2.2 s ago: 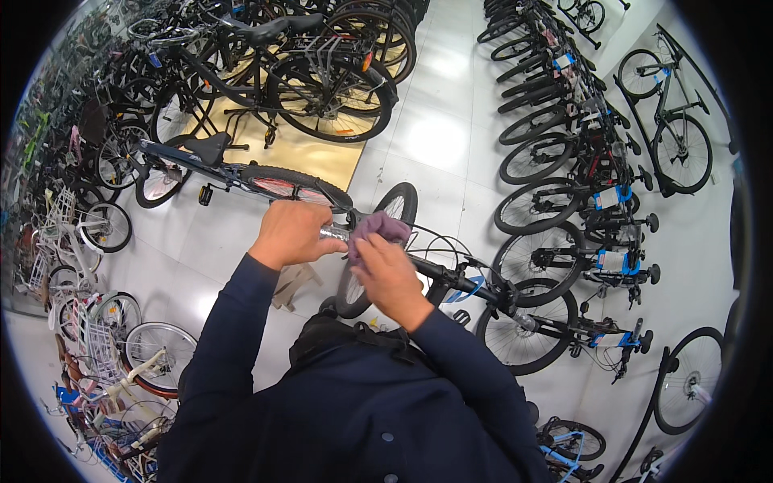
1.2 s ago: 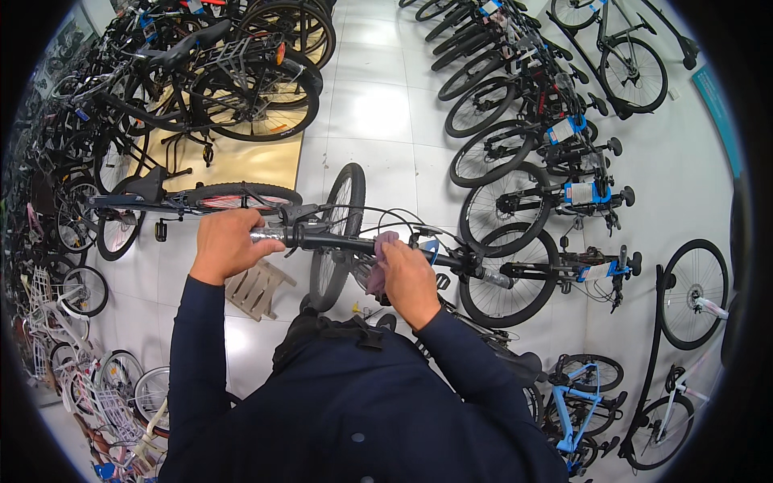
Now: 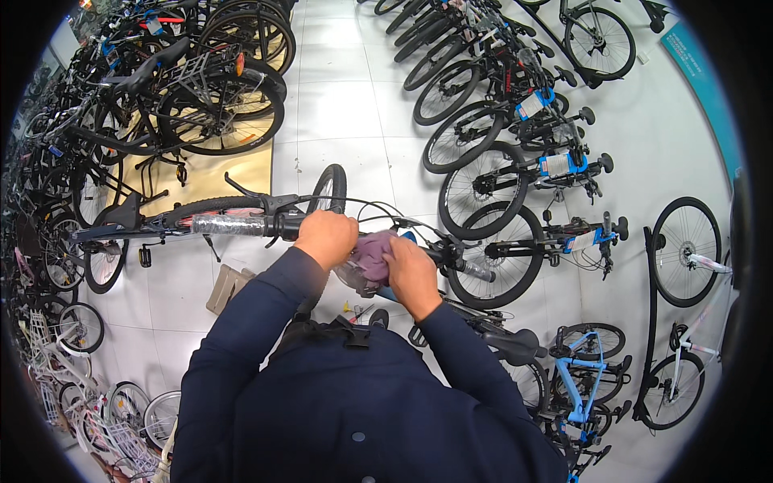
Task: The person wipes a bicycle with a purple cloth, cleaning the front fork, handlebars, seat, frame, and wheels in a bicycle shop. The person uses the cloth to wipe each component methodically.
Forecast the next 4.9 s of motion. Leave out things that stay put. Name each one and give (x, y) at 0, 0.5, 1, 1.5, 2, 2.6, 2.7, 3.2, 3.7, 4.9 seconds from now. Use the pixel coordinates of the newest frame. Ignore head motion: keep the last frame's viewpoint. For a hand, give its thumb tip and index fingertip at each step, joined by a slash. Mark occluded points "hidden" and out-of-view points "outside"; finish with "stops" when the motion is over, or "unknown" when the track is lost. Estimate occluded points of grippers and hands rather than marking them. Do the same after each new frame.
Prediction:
purple cloth: (374, 254) (377, 250) (382, 249) (428, 298) (398, 261) (455, 259) (467, 257) (464, 245) (470, 235) (480, 254)
left hand: (341, 241)/(340, 233) (348, 261)/(342, 237) (348, 252)/(342, 238) (347, 254)/(339, 235) (345, 249)/(337, 233) (343, 250)/(334, 233) (343, 249)/(334, 232) (340, 248)/(333, 233) (347, 247)/(348, 240) (356, 247)/(355, 239)
right hand: (387, 257)/(391, 245) (380, 256)/(394, 242) (383, 253)/(396, 247) (442, 290)/(446, 284) (402, 279)/(402, 264) (468, 254)/(468, 250) (482, 251)/(483, 247) (485, 238)/(486, 240) (470, 238)/(470, 238) (485, 248)/(486, 248)

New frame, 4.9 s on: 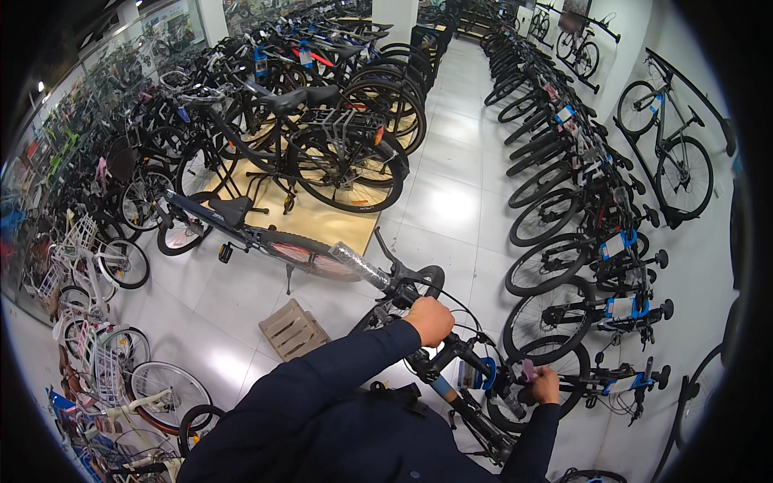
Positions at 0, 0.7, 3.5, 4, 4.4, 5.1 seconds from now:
purple cloth: (528, 377) (485, 322) (477, 468) (481, 443) (458, 423) (437, 422)
black mountain bike with yellow lettering: (471, 418) (464, 404) (424, 378) (434, 352) (426, 325) (424, 324)
left hand: (430, 335)/(432, 328) (429, 306)/(428, 302) (408, 261)/(407, 259) (420, 217)/(414, 211) (414, 190)/(411, 180) (400, 184)/(395, 178)
right hand: (534, 372)/(535, 372) (487, 338)/(494, 325) (514, 470)/(504, 458) (516, 447)/(504, 432) (496, 431)/(485, 417) (474, 431)/(465, 416)

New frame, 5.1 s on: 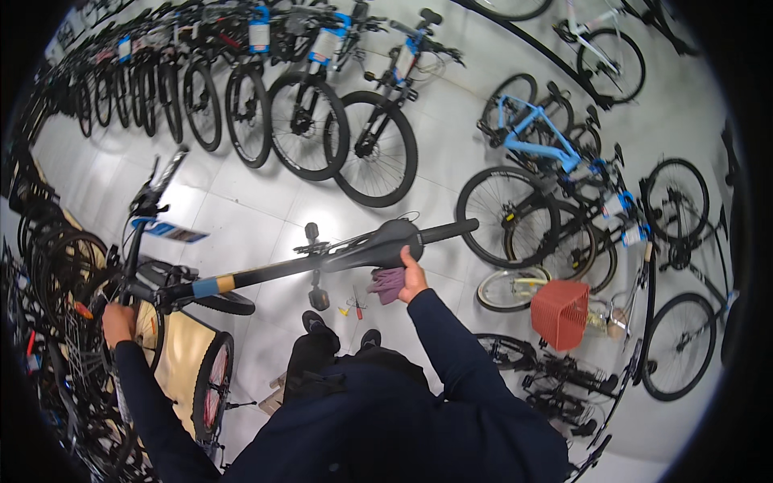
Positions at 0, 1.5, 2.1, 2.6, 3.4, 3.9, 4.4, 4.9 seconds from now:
purple cloth: (386, 284) (399, 285) (396, 356) (375, 363) (289, 333) (301, 302) (330, 293) (347, 290)
black mountain bike with yellow lettering: (278, 270) (303, 231) (253, 227) (235, 207) stops
small wooden folding stool: (274, 395) (274, 395) (274, 395) (274, 395) (290, 400) (299, 388) (343, 344) (343, 344)
left hand: (123, 309)/(119, 311) (162, 203)/(153, 204) (138, 224)/(127, 232) (150, 263)/(143, 255) (281, 338)/(287, 327) (291, 310)/(299, 298) (326, 299)/(329, 287) (349, 300)/(344, 281)
right hand: (405, 245)/(385, 252) (430, 259)/(411, 260) (403, 336)/(398, 342) (375, 350)/(372, 357) (274, 376)/(274, 379) (281, 367)/(284, 374) (330, 314)/(330, 310) (346, 304)/(349, 291)

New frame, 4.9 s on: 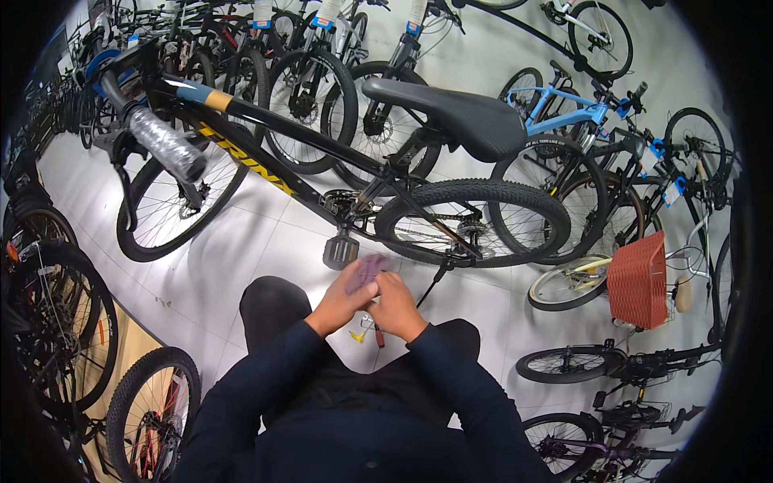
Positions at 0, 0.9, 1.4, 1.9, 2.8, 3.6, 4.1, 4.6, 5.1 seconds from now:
purple cloth: (366, 273) (392, 213) (414, 207) (366, 201) (318, 221) (275, 182) (254, 148) (308, 185) (280, 160)
left hand: (371, 285)/(360, 262) (382, 222)/(389, 201) (397, 216)/(405, 204) (358, 201)/(363, 189) (300, 211)/(301, 208) (296, 191)/(295, 164) (280, 164)/(282, 153) (323, 210)/(325, 200) (299, 176)/(297, 175)
right hand: (366, 298)/(369, 277) (452, 94)/(467, 100) (454, 94)/(468, 96) (455, 93)/(467, 98) (461, 94)/(472, 96) stops

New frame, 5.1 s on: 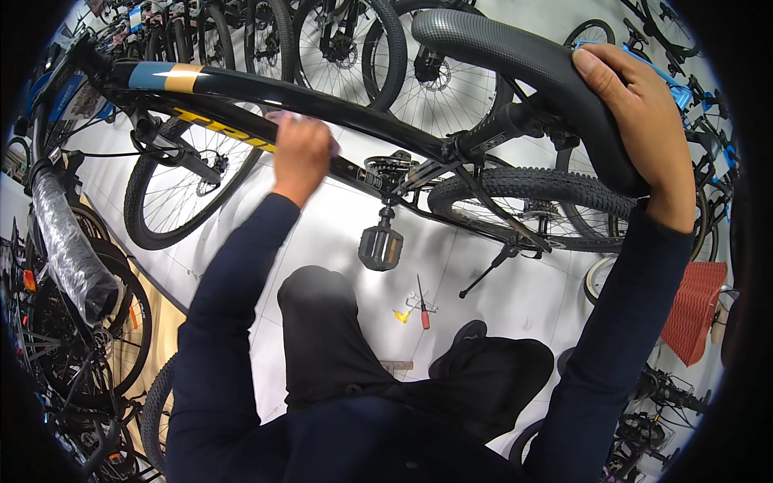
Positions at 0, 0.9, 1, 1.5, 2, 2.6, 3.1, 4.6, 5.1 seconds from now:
purple cloth: (302, 127) (315, 144) (281, 119) (178, 108) (139, 115) (167, 114) (144, 235) (104, 269) (107, 258)
black mountain bike with yellow lettering: (316, 106) (309, 102) (309, 102) (302, 99) (305, 100) (304, 96) (310, 94) (248, 115) (248, 115)
left hand: (328, 145)/(326, 144) (306, 162)/(313, 148) (277, 148)/(286, 130) (191, 110)/(155, 100) (144, 110)/(136, 105) (166, 125)/(156, 104) (106, 186)/(114, 142) (86, 251)/(84, 234) (89, 242)/(85, 218)
right hand: (581, 56)/(581, 56) (584, 60)/(587, 65) (584, 60)/(587, 64) (580, 66)/(587, 65) (579, 69)/(589, 66) (583, 68)/(592, 64) (581, 68)/(587, 66) (131, 171)/(121, 171) (133, 148)/(118, 152)

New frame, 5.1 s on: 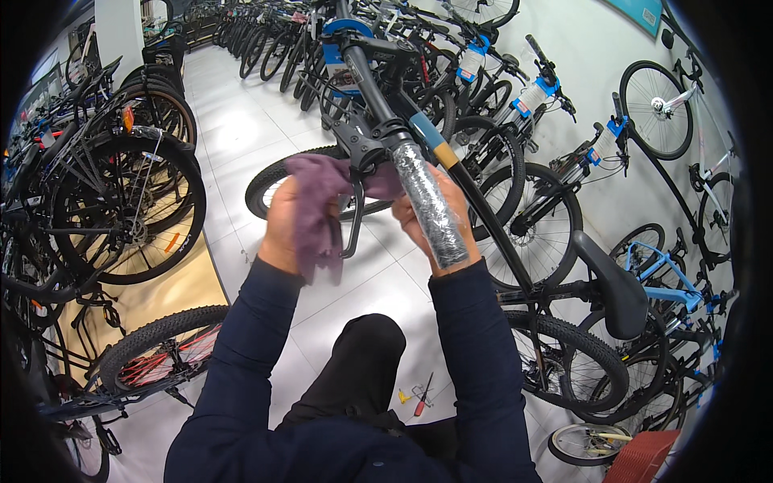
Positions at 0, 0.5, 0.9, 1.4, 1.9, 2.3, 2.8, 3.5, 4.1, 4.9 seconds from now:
purple cloth: (321, 203) (363, 216) (366, 219) (383, 237) (329, 201) (360, 200) (355, 172) (348, 260) (363, 269) (229, 195)
black mountain bike with yellow lettering: (486, 214) (486, 214) (486, 214) (486, 214) (486, 214) (482, 217) (480, 217) (469, 233) (490, 228) (503, 233)
left hand: (316, 178)/(330, 161) (336, 182)/(352, 166) (334, 184)/(348, 164) (366, 233)/(378, 216) (311, 175)/(321, 153) (346, 155)/(359, 134) (346, 178)/(352, 150) (343, 247)/(352, 237) (363, 277)/(377, 255) (188, 108)/(242, 77)
right hand: (420, 170)/(405, 159) (428, 165)/(419, 156) (426, 165)/(414, 156) (437, 216)/(424, 207) (484, 241)/(473, 242) (427, 236)/(449, 183) (447, 221)/(446, 193) (460, 222)/(455, 198) (597, 255)/(620, 230) (598, 274)/(610, 255)

